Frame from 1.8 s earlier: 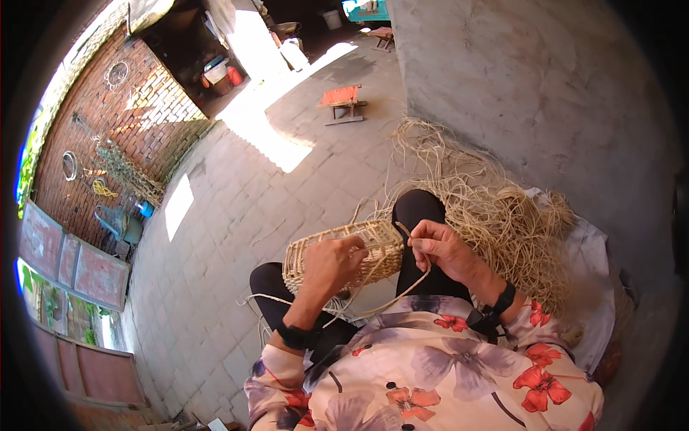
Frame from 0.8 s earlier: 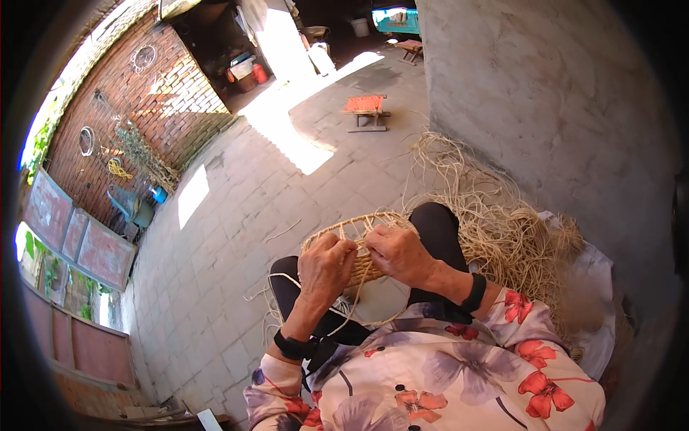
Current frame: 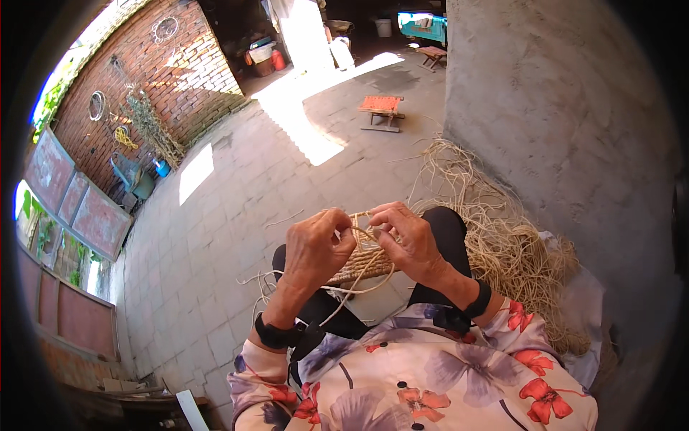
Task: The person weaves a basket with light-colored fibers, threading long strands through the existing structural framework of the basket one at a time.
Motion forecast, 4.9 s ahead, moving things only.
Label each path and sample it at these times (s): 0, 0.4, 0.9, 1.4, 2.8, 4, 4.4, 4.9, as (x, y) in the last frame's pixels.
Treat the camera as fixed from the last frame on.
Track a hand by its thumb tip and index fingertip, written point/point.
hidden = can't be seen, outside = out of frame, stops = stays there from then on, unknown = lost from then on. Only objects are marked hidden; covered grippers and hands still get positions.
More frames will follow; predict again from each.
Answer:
partly woven straw basket: (364, 250) (357, 248) (349, 254) (351, 256) (342, 258) (353, 253) stops
long straw weaving strand: (377, 284) (361, 293) (347, 301) (351, 303) (337, 309) (345, 308) (337, 310) (345, 308)
left hand: (347, 231)/(344, 227) (332, 235)/(335, 225) (345, 227)/(355, 217) (355, 240)/(363, 227) (310, 249)/(317, 247) (339, 238)/(350, 229) (340, 236)/(353, 224) (346, 237)/(358, 230)
right hand: (375, 232)/(376, 221) (374, 245)/(376, 243) (362, 249)/(359, 245) (357, 246)/(354, 240) (337, 253)/(336, 249) (363, 249)/(363, 248) (369, 253)/(368, 249) (357, 252)/(356, 247)

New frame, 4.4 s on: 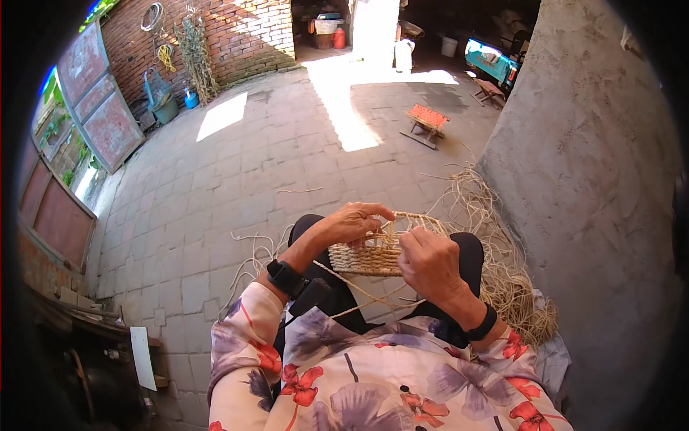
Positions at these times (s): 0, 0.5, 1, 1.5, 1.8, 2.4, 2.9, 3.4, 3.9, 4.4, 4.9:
partly woven straw basket: (385, 246) (385, 247) (383, 248) (395, 247) (390, 248) (399, 249) stops
long straw weaving strand: (374, 298) (369, 299) (370, 299) (403, 304) (409, 309) (404, 243) (449, 253) (431, 247) (393, 265) stops
left hand: (378, 226)/(392, 219) (384, 229)/(395, 226) (389, 228)/(399, 225) (402, 224)/(417, 221) (385, 226)/(396, 226) (249, 216)/(255, 222) (296, 245)/(293, 240) (277, 245)/(272, 252) (276, 257)/(269, 239) (386, 280)/(394, 236) (357, 234)/(353, 212)
right hand: (406, 252)/(408, 248) (390, 247)/(393, 242) (388, 246)/(390, 238) (385, 254)/(384, 247) (384, 245)/(388, 243) (466, 232)/(465, 233) (458, 240)/(451, 248) (461, 242)/(456, 247) (440, 259)/(445, 230) (425, 281)/(430, 236) (470, 244)/(463, 234)

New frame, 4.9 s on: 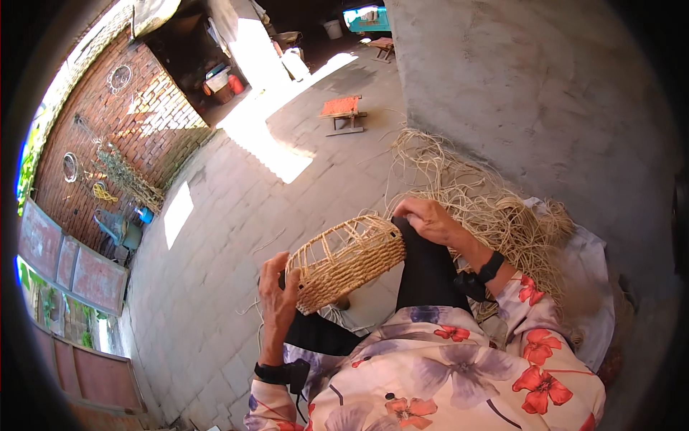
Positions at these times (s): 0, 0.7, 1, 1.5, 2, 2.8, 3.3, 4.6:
long straw weaving strand: (259, 329) (277, 314) (264, 297) (297, 263) (321, 241) (328, 282) (247, 305) (384, 253)
left hand: (299, 272)/(286, 255) (290, 260)/(299, 263) (300, 249)/(307, 256) (328, 230)/(329, 233) (320, 233)/(323, 234) (344, 287)/(335, 272) (286, 272)/(297, 275) (362, 294)/(362, 294)
right hand: (413, 215)/(400, 209) (406, 236)/(394, 233) (416, 238)/(406, 237) (407, 226)/(401, 224) (385, 249)/(372, 250) (371, 264)/(362, 255) (407, 224)/(379, 183) (377, 295)/(372, 287)

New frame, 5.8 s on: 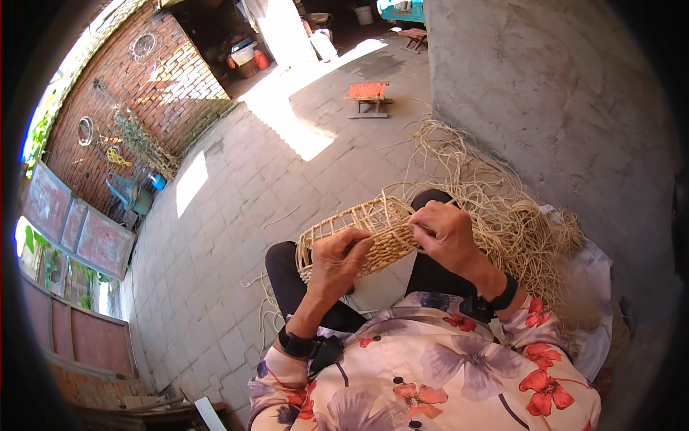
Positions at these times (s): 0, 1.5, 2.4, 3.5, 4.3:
partly woven straw basket: (361, 237) (361, 237) (358, 243) (348, 250) (351, 246)
long straw weaving strand: (390, 230) (426, 206) (385, 205) (417, 208) (367, 230)
left hand: (368, 243)/(368, 239) (339, 237)/(341, 226) (357, 237)/(365, 215) (359, 237)/(371, 210) (355, 250)/(350, 248)
right hand: (412, 227)/(413, 223) (389, 238)/(389, 234) (382, 241)/(385, 236) (373, 247)/(371, 244) (378, 221)/(376, 218)

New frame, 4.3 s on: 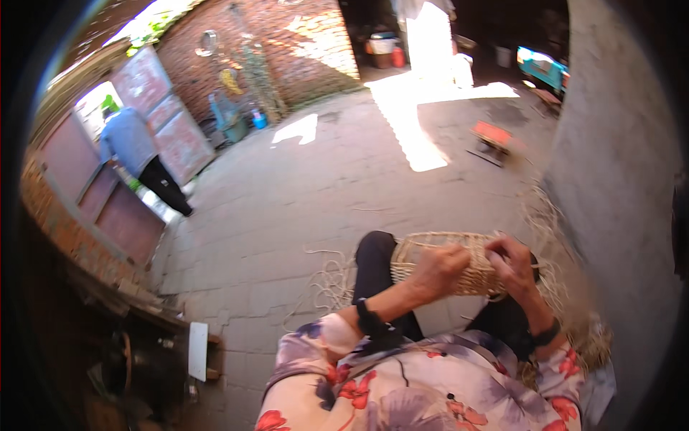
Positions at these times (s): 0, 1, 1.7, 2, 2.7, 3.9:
long straw weaving strand: (479, 256) (473, 263) (527, 274) (525, 272) stops
left hand: (461, 268)/(459, 265) (452, 259)/(452, 256) (440, 247)/(445, 225) (445, 252)/(455, 232) (442, 256)/(454, 242) (437, 262)/(455, 248)
right hand: (490, 253)/(489, 250) (483, 272)/(487, 270) (477, 268)/(480, 267) (464, 269)/(469, 269) stops

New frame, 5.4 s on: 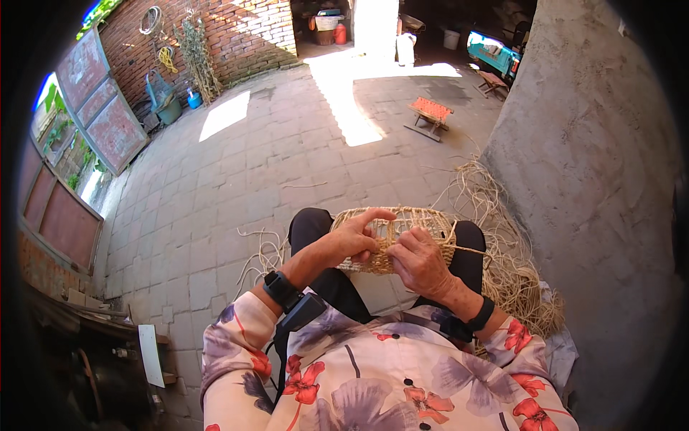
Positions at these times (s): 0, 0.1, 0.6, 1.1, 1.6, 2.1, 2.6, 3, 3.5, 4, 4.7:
long straw weaving strand: (463, 248) (464, 248) (469, 247) (471, 246) (446, 239) (320, 243) (404, 290) (416, 238) (318, 238) (298, 251) (313, 250)
left hand: (377, 248)/(393, 219) (378, 246)/(396, 220) (382, 235)/(404, 220) (376, 228)/(385, 211) (392, 241)/(392, 245) (173, 236)/(174, 240) (362, 246)/(361, 235) (366, 243)/(363, 241) (212, 242)/(210, 247) (265, 235)/(265, 229) (352, 208)/(352, 214)
right hand: (395, 260)/(394, 255) (396, 259)/(395, 254) (398, 249)/(400, 245) (392, 246)/(394, 243) (410, 285)/(415, 281) (450, 263)/(450, 248) (435, 249)/(435, 237) (444, 242)/(441, 237) (446, 249)/(444, 241) (425, 245)/(420, 238) (419, 251)/(416, 243)

